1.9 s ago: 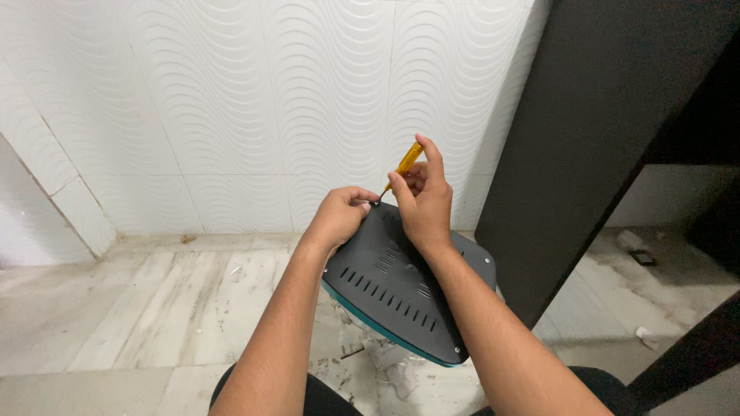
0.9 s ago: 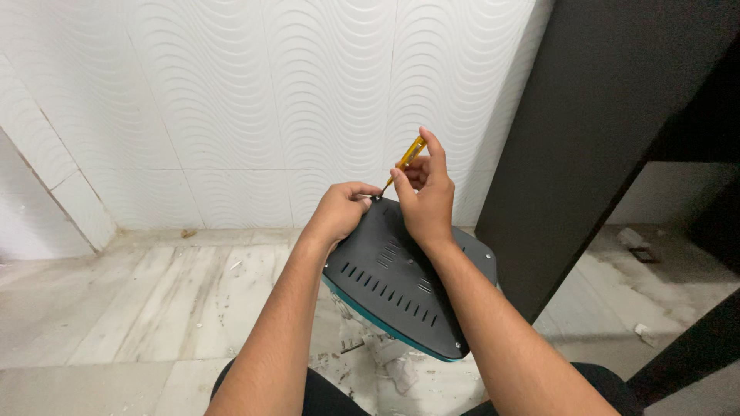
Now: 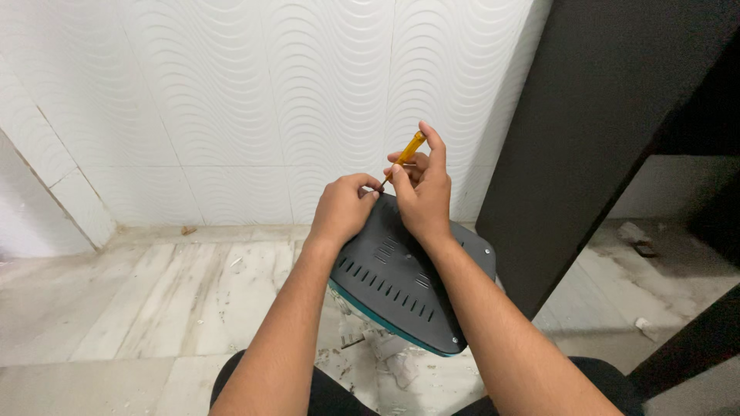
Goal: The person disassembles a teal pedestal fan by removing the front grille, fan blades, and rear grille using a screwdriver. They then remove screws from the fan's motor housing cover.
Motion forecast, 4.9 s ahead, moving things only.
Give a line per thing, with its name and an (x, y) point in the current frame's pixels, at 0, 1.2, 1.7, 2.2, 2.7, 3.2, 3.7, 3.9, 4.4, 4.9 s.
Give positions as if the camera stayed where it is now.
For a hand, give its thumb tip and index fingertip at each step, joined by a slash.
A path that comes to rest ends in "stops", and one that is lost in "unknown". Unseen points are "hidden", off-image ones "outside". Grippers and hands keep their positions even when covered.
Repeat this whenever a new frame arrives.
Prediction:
yellow-handled screwdriver: (404, 157) (412, 158) (409, 159) (404, 159) (402, 160) (402, 159) (403, 159) (402, 159) (415, 161) (418, 166)
small metal screw: (378, 192) (376, 192) (377, 193) (376, 194) (376, 195) (377, 192) (375, 192) (374, 192) (372, 192) (384, 223)
right hand: (402, 167)/(425, 124) (405, 162)/(437, 128) (404, 165)/(434, 125) (394, 168)/(425, 123) (392, 169)/(421, 124) (397, 170)/(422, 129) (395, 169)/(423, 131) (391, 170)/(421, 132) (410, 163)/(442, 134) (419, 165)/(445, 136)

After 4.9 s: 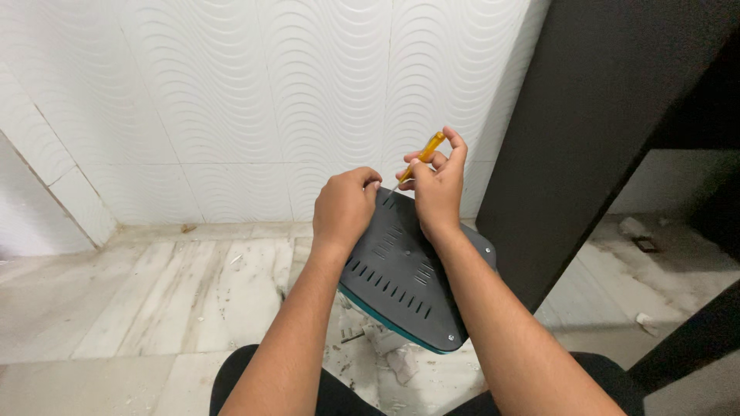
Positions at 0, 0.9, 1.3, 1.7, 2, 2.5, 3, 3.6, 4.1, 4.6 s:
yellow-handled screwdriver: (417, 161) (459, 278) (454, 351) (387, 365) (293, 393) outside outside outside outside outside
teal fan body with black base: (405, 270) (447, 393) (430, 415) outside outside (390, 398) stops
small metal screw: (382, 218) (409, 293) (384, 356) (312, 373) (244, 401) outside outside hidden hidden hidden
left hand: (376, 181)/(379, 180) (410, 298)/(405, 293) (383, 355)/(384, 342) (307, 378)/(310, 368) (236, 405)/(245, 397) outside outside outside outside outside
right hand: (418, 160)/(445, 130) (452, 289)/(478, 243) (444, 356)/(467, 310) (360, 368)/(362, 348) (259, 406)/(259, 392) outside outside outside outside outside/(134, 411)

